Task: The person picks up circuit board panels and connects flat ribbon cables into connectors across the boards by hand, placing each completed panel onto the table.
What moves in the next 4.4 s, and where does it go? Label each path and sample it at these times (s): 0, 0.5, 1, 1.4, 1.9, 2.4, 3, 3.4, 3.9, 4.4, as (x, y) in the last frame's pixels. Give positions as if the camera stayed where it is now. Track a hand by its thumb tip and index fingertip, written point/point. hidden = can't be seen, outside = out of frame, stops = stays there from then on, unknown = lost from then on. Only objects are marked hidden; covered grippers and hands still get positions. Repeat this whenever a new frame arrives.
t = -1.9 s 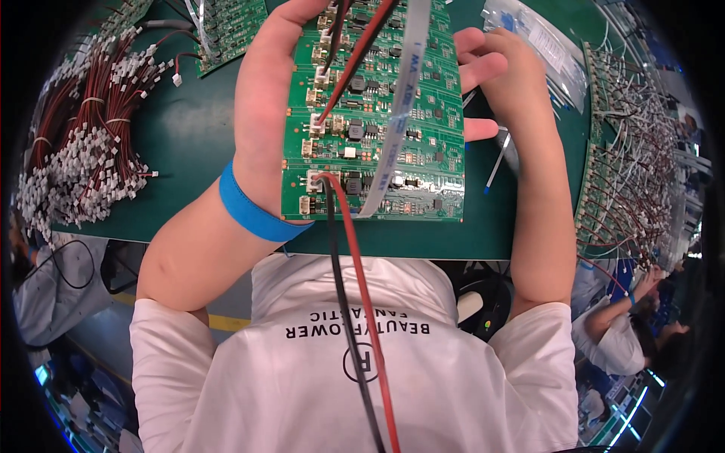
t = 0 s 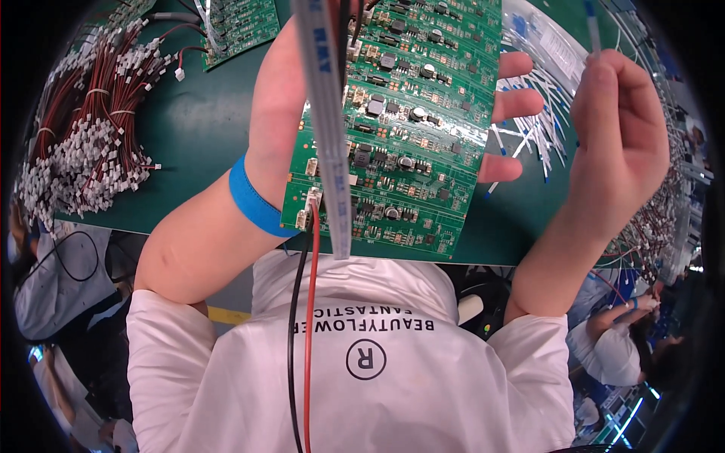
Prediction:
green circuit board panel with wires: (406, 119) (397, 121) (400, 128) (403, 134) (406, 142) (402, 139) (399, 137) (397, 136) (401, 129) (388, 91)
white flat ribbon cable with blue tips: (592, 48) (494, 180) (479, 192) (476, 206) (503, 205) (464, 226) (477, 198) (463, 195) (455, 199) (543, 84)
left hand: outside (372, 7)/(463, 19) unknown
right hand: (596, 70)/(588, 59) (472, 177)/(491, 158) (440, 190)/(439, 164) (443, 208)/(439, 186) (464, 198)/(448, 182) (433, 183)/(430, 181) (443, 165)/(437, 162) (432, 160)/(420, 158) (427, 158)/(420, 159) (497, 66)/(492, 71)

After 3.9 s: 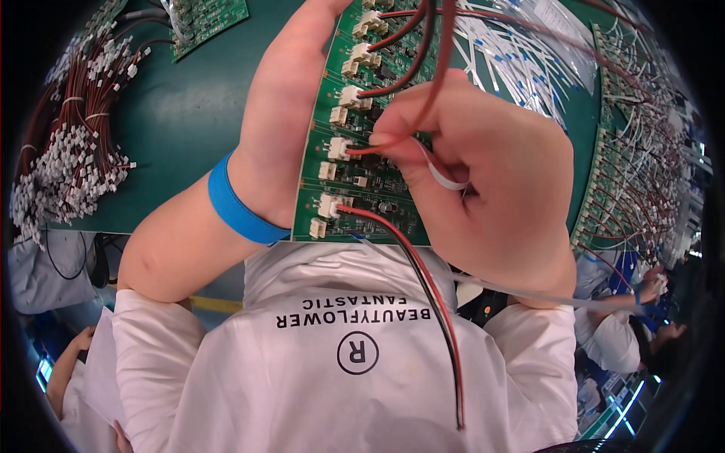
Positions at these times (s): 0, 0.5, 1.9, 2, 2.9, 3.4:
green circuit board panel with wires: (379, 102) (359, 58) (380, 53) (367, 46) (359, 22) hidden
white flat ribbon cable with blue tips: (442, 178) (541, 47) (463, 111) (473, 75) hidden hidden
left hand: (338, 6)/(424, 18) outside/(442, 3) outside outside outside outside
right hand: (407, 130)/(398, 132) (486, 26)/(481, 32) (404, 90)/(401, 81) (427, 61)/(428, 52) (520, 17)/(546, 5) (518, 14)/(546, 1)

